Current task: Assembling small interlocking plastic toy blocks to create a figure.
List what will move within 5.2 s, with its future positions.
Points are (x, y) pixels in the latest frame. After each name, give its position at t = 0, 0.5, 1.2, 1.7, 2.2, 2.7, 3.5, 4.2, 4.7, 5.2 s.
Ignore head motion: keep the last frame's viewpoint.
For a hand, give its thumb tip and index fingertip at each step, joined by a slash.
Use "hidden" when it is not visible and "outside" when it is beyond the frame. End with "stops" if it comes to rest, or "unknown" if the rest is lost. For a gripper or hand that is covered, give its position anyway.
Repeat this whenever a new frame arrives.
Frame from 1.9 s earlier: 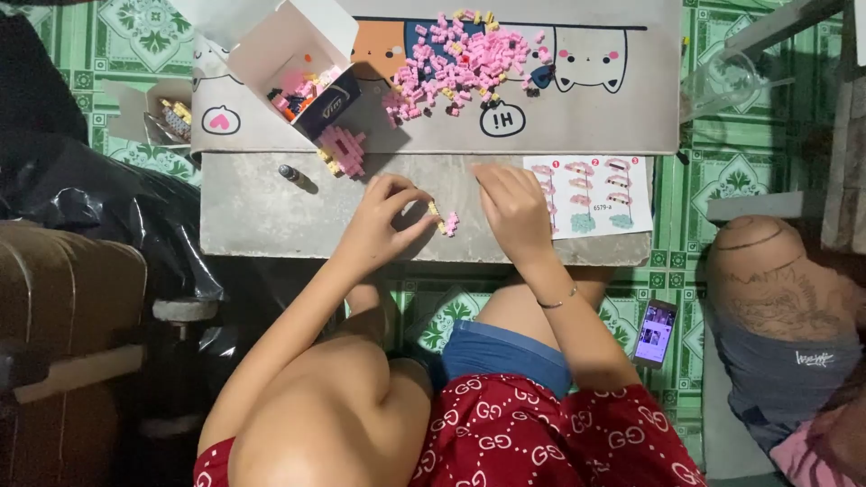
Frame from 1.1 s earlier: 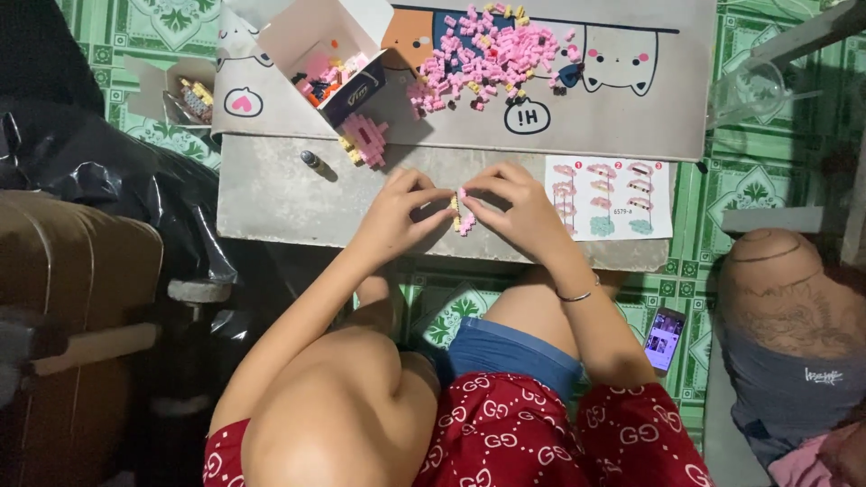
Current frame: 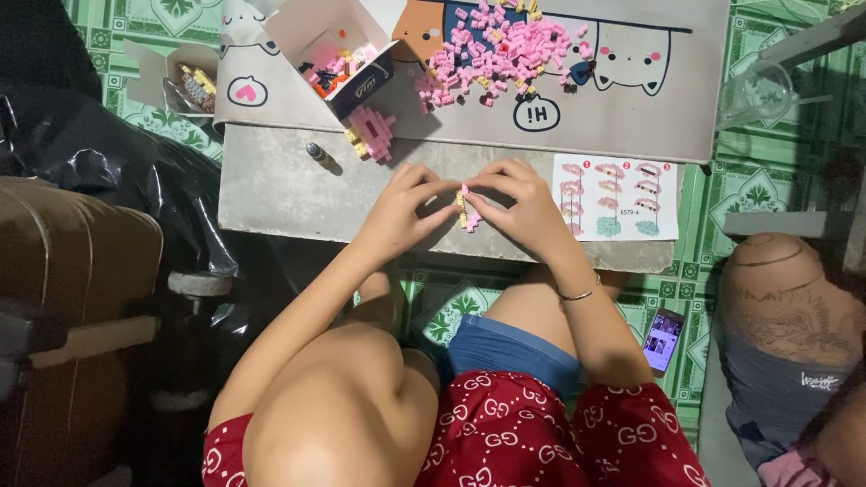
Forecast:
tiny pink brick: hidden hidden hidden hidden hidden hidden (482, 176) (474, 196) stops
left hand: (457, 209)/(458, 188) (456, 207)/(456, 195) (455, 207)/(456, 195) (452, 203)/(455, 197) (457, 208)/(463, 183) (445, 205)/(442, 205) (462, 211)/(463, 200) stops
right hand: (467, 196)/(466, 186) (468, 193)/(464, 183) (468, 195)/(465, 184) (464, 192)/(466, 200) (457, 119)/(449, 99) (423, 120)/(420, 100) (481, 184)/(481, 175) (478, 205)/(475, 196) stops

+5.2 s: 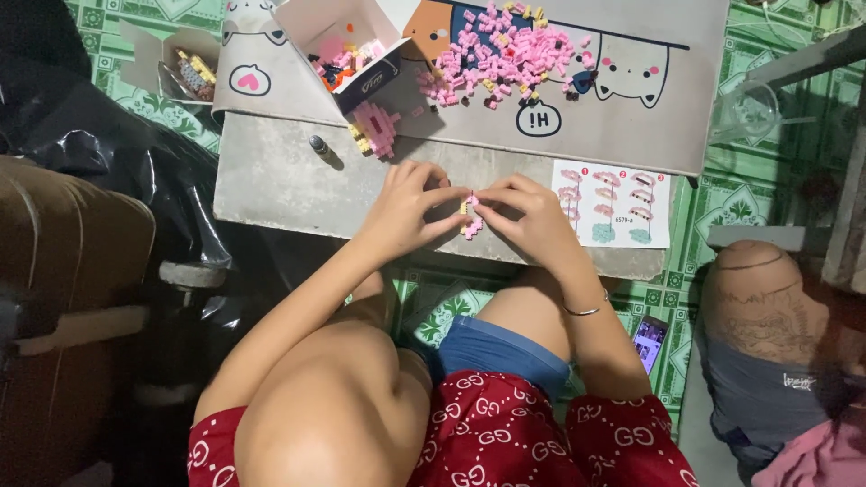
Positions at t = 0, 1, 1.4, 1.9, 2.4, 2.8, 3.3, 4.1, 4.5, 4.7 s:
tiny pink brick: hidden hidden hidden hidden (465, 111) (491, 189) (499, 196) (475, 200) stops
right hand: (478, 208)/(474, 196) (477, 210)/(469, 203) (491, 158)/(484, 138) (437, 103)/(433, 87) (463, 123)/(458, 101) (493, 191)/(491, 185) (501, 205)/(500, 190) (476, 207)/(474, 194) (477, 206)/(473, 199) (477, 207)/(472, 203)

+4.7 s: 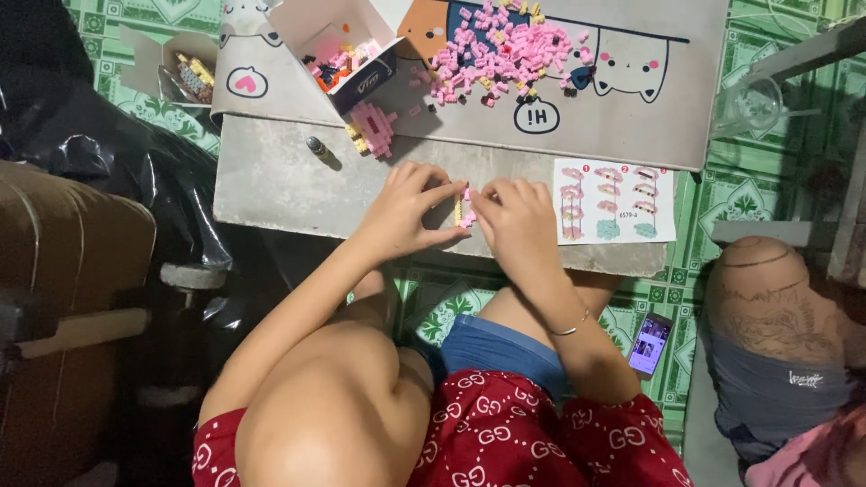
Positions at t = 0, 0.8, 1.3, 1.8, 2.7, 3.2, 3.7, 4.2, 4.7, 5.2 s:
tiny pink brick: (470, 198) (482, 198) (488, 196) (473, 200) (473, 200) (472, 200) hidden hidden hidden hidden
right hand: (475, 206)/(469, 202) (489, 206)/(482, 192) (490, 206)/(490, 192) (476, 206)/(472, 194) (476, 204)/(472, 195) (475, 204)/(471, 197) (469, 201)/(471, 201) (419, 76)/(434, 79) (490, 178)/(487, 175) (503, 192)/(503, 179)

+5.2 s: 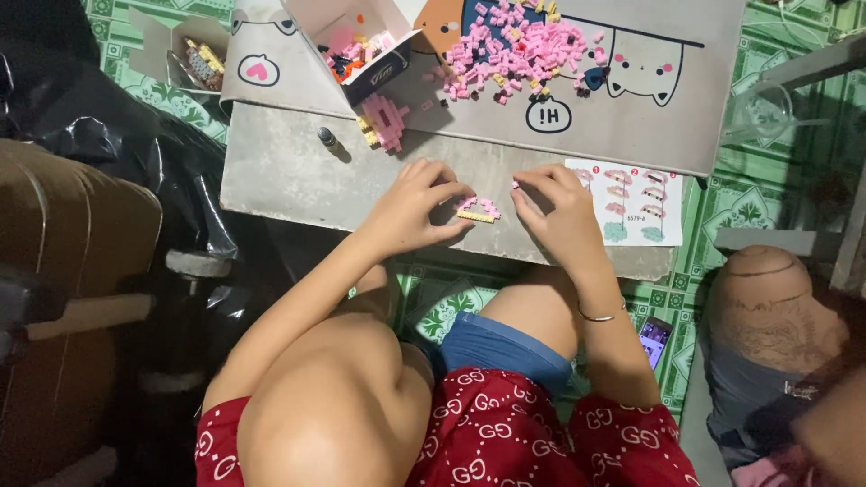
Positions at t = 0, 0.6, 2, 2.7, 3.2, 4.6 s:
pink block figure body with yellow feet: (382, 122) (382, 122) (382, 122) (382, 122) (382, 122) (402, 128)
tiny pink brick: (516, 184) (476, 200) (476, 201) hidden hidden hidden
left hand: (469, 225)/(469, 196) (469, 223)/(466, 200) (470, 223)/(465, 200) (471, 222)/(466, 201) (470, 223)/(466, 200) (395, 143)/(415, 117)
right hand: (513, 192)/(513, 179) (480, 205)/(479, 199) (481, 207)/(483, 204) (481, 207)/(482, 204) (481, 204)/(482, 204) (489, 228)/(498, 201)

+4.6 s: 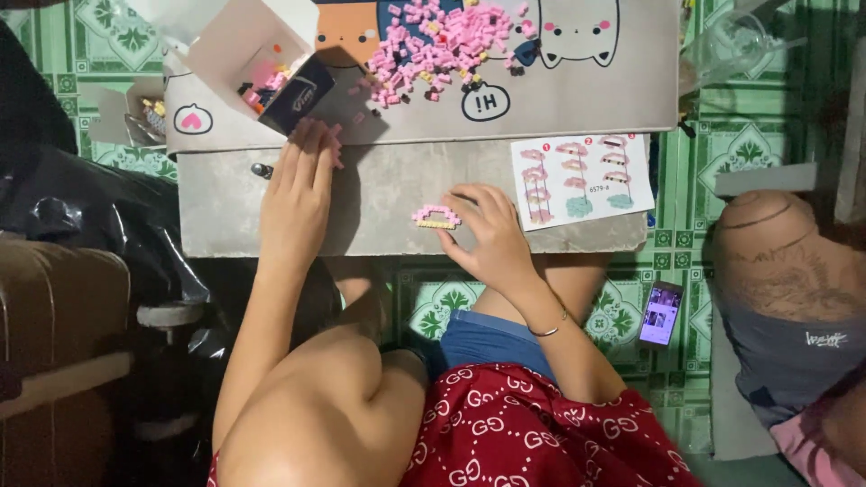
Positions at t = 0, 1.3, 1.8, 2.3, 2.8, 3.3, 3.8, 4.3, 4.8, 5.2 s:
small pink and yellow block section: (436, 216) (446, 216) (437, 207) (418, 186) (406, 192) (405, 194) (403, 193) (395, 193) (403, 194) (407, 193)
pink block figure body with yellow feet: (330, 146) (418, 188) (413, 187) (413, 202) (406, 207) (406, 207) (404, 206) (401, 206) (406, 209) (412, 203)
left hand: (323, 163)/(334, 135) (437, 232)/(442, 201) (423, 215)/(431, 195) (402, 194)/(413, 170) (400, 202)/(404, 173) (393, 202)/(399, 175) (394, 202)/(400, 175) (404, 201)/(401, 178) (405, 206)/(394, 178) (408, 215)/(398, 186)
right hand: (440, 228)/(441, 199) (449, 226)/(450, 202) (445, 220)/(449, 207) (433, 199)/(437, 186) (430, 196)/(428, 195) (424, 200)/(426, 193) (426, 196)/(422, 182) (413, 225)/(407, 204) (419, 225)/(411, 199) (417, 228)/(419, 183)

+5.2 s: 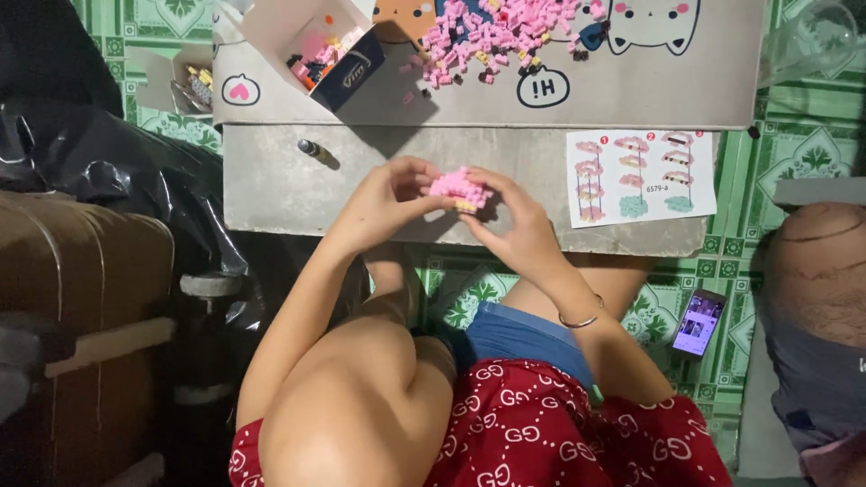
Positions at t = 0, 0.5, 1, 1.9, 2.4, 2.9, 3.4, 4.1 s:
small pink and yellow block section: (457, 185) (465, 190) (481, 257) (495, 326) (490, 318) (492, 317) (488, 318) (486, 336)
pink block figure body with yellow feet: (460, 196) (465, 198) (481, 267) (494, 346) (493, 342) (491, 344) (483, 342) (481, 354)
left hand: (458, 209)/(448, 177) (460, 216)/(457, 173) (464, 278)/(475, 239) (466, 362)/(481, 328) (469, 345)/(485, 313) (459, 343)/(475, 321) (454, 340)/(477, 305) (439, 335)/(467, 345)
right hand: (463, 222)/(471, 176) (471, 216)/(475, 172) (496, 290)/(499, 247) (503, 344)/(520, 317) (514, 346)/(522, 297) (514, 330)/(529, 320) (517, 341)/(523, 329) (540, 349)/(536, 352)

